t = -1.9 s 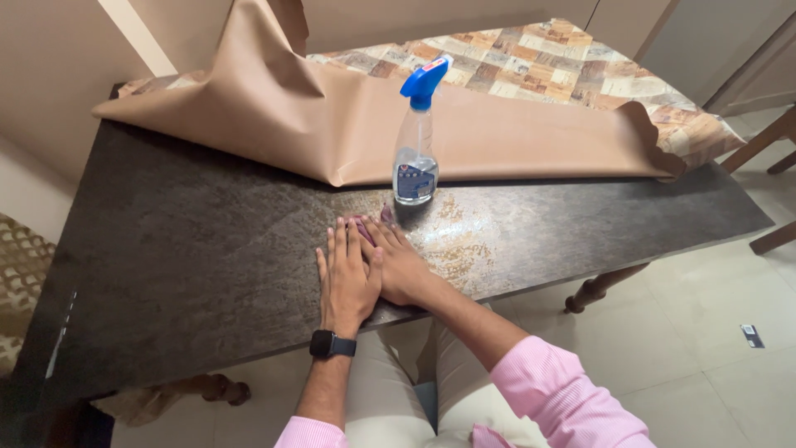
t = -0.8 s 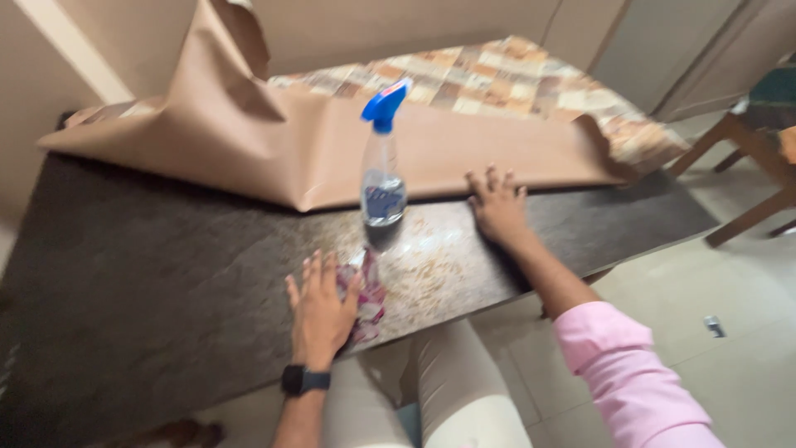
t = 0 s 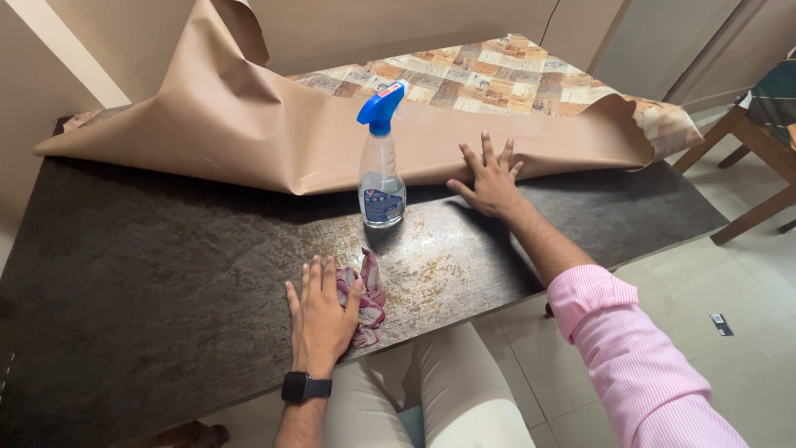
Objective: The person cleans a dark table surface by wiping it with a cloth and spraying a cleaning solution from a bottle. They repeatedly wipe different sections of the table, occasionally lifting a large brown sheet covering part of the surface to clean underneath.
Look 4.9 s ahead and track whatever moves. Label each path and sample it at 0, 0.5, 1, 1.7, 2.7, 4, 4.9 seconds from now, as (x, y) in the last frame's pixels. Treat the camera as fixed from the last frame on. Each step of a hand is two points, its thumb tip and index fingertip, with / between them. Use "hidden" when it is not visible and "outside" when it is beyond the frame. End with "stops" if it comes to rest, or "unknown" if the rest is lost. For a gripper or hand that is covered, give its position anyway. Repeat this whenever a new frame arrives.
brown table cover with patterned side: (358, 132) (355, 118) (372, 104) (385, 91) (367, 90) (361, 93) (369, 93)
left hand: (358, 281)/(327, 258) (357, 284)/(326, 261) (353, 291)/(325, 265) (347, 308)/(318, 278) (316, 254)/(292, 215) (345, 127)/(338, 93) (345, 130)/(333, 107)
right hand: (453, 183)/(459, 147) (459, 153)/(461, 132) (460, 101)/(476, 81) (454, 97)/(465, 70) (405, 124)/(393, 76) (382, 143)/(386, 102) (387, 138)/(392, 119)

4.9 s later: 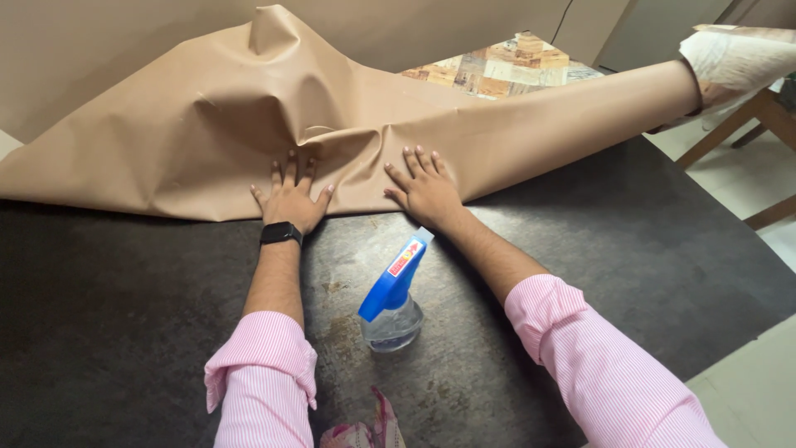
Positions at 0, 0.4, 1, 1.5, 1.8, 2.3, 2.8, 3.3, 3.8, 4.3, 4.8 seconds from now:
clear spray bottle with blue trigger: (393, 302) (393, 302) (393, 302) (393, 302) (393, 302) (405, 298) (477, 308) (571, 327) (576, 337) (531, 356) (533, 358)
brown table cover with patterned side: (354, 139) (356, 128) (369, 138) (387, 161) stops
left hand: (331, 188)/(311, 157) (334, 197)/(309, 169) (351, 230)/(322, 201) (351, 268)/(332, 231) (367, 307)/(351, 267) (393, 371)/(376, 330) (424, 421)/(398, 372) (426, 422)/(400, 376) (427, 425)/(403, 380) (424, 422)/(400, 377) (423, 418)/(399, 374)
right hand: (386, 193)/(387, 164) (408, 202)/(408, 168) (427, 238)/(428, 195) (467, 298)/(444, 225) (432, 376)/(450, 262) (386, 351)/(446, 251) (470, 322)/(461, 271) (551, 308)/(542, 294) (501, 319)/(521, 322) (449, 353)/(470, 351) (451, 356)/(469, 354)

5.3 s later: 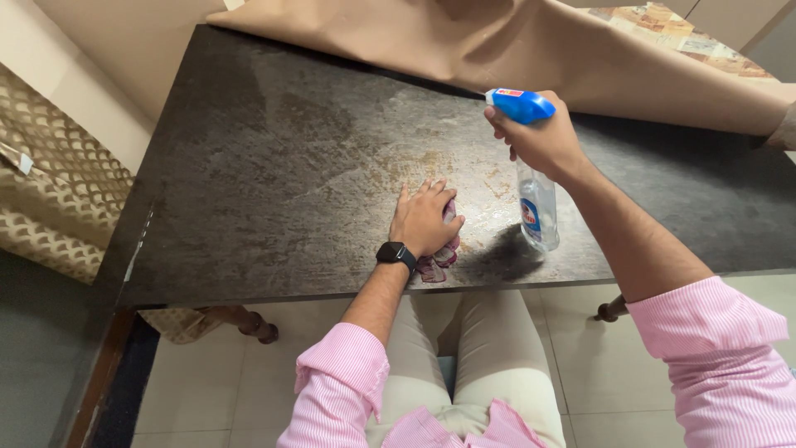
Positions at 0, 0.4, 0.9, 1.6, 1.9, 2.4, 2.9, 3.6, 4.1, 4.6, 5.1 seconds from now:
clear spray bottle with blue trigger: (532, 172) (542, 177) (588, 191) (656, 213) (662, 236) (662, 260) (654, 255) (641, 305) (637, 333) (657, 347) (624, 327)
right hand: (486, 112)/(495, 126) (490, 119)/(505, 139) (533, 129)/(549, 148) (604, 151)/(621, 163) (605, 177)/(624, 188) (603, 200)/(630, 217) (589, 204)/(604, 209) (582, 254)/(602, 265) (582, 274)/(601, 288) (634, 279)/(644, 300) (608, 258)/(619, 283)

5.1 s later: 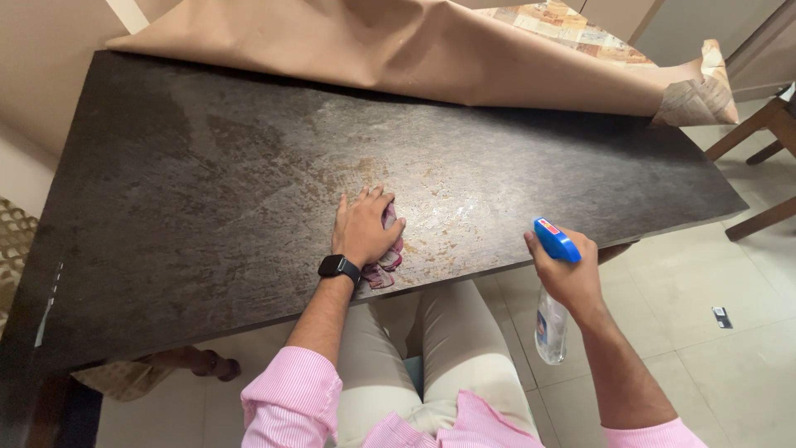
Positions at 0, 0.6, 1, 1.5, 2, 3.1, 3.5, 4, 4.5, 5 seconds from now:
clear spray bottle with blue trigger: (552, 294) (561, 296) (552, 296) (518, 297) (512, 304) (591, 272) (592, 199) (560, 169) (573, 171) (569, 166)
left hand: (402, 222)/(390, 195) (402, 222)/(391, 194) (402, 222)/(390, 194) (403, 221)/(392, 194) (402, 222)/(391, 195) (400, 220)/(389, 193) (398, 220)/(387, 193) (399, 219)/(387, 193) (396, 217)/(384, 196) (357, 196)/(362, 185)
right hand: (527, 233)/(540, 255) (543, 233)/(554, 258) (530, 235)/(541, 257) (482, 244)/(497, 259) (473, 250)/(487, 264) (588, 213)/(591, 228) (604, 130)/(601, 146) (564, 99)/(574, 97) (552, 149)/(617, 133) (384, 249)/(387, 210)

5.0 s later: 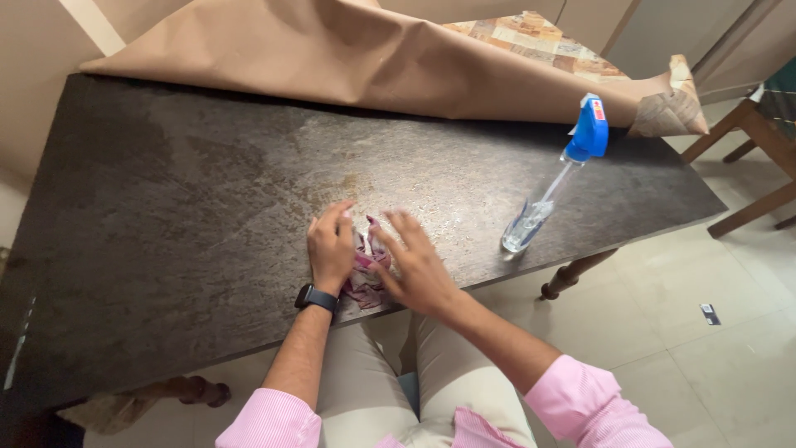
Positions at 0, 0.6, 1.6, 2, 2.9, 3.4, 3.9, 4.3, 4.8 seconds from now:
pink and white cloth: (366, 265) (358, 250) (436, 210) (414, 199) (468, 230) (463, 193) (452, 160) (450, 160) (450, 199)
left hand: (345, 214)/(349, 202) (315, 217)/(326, 208) (344, 220)/(345, 215) (346, 220)/(346, 215) (361, 229)/(349, 211) (371, 235)/(354, 209) stops
right hand: (373, 266)/(375, 227) (346, 288)/(336, 257) (415, 226)/(415, 194) (388, 222)/(390, 188) (447, 249)/(453, 215) (438, 204)/(445, 172) (426, 170)/(433, 142) (426, 169)/(432, 142) (430, 219)/(431, 185)

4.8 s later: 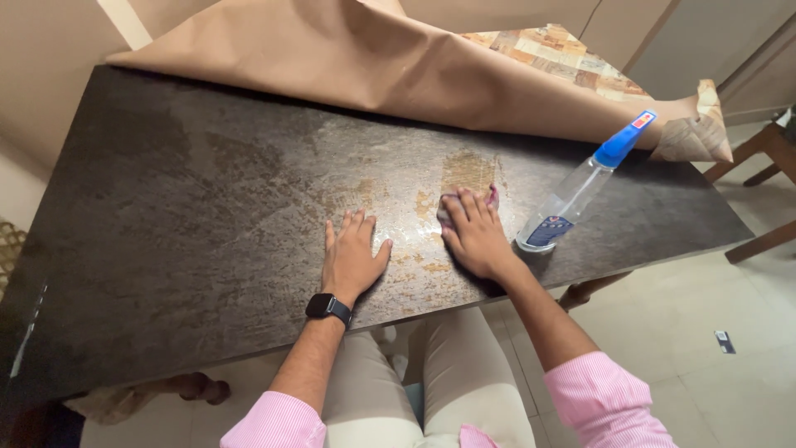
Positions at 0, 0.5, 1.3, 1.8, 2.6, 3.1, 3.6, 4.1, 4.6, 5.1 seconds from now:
pink and white cloth: (468, 210) (470, 262) (443, 205) (426, 168) (445, 232) (457, 193) (451, 157) (440, 153) (424, 157) (419, 206)
right hand: (446, 229)/(449, 195) (450, 295)/(450, 255) (417, 218)/(422, 185) (402, 178)/(406, 148) (426, 255)/(428, 219) (434, 199)/(442, 171) (428, 163)/(436, 136) (415, 158)/(425, 130) (400, 169)/(408, 138) (401, 233)/(404, 194)

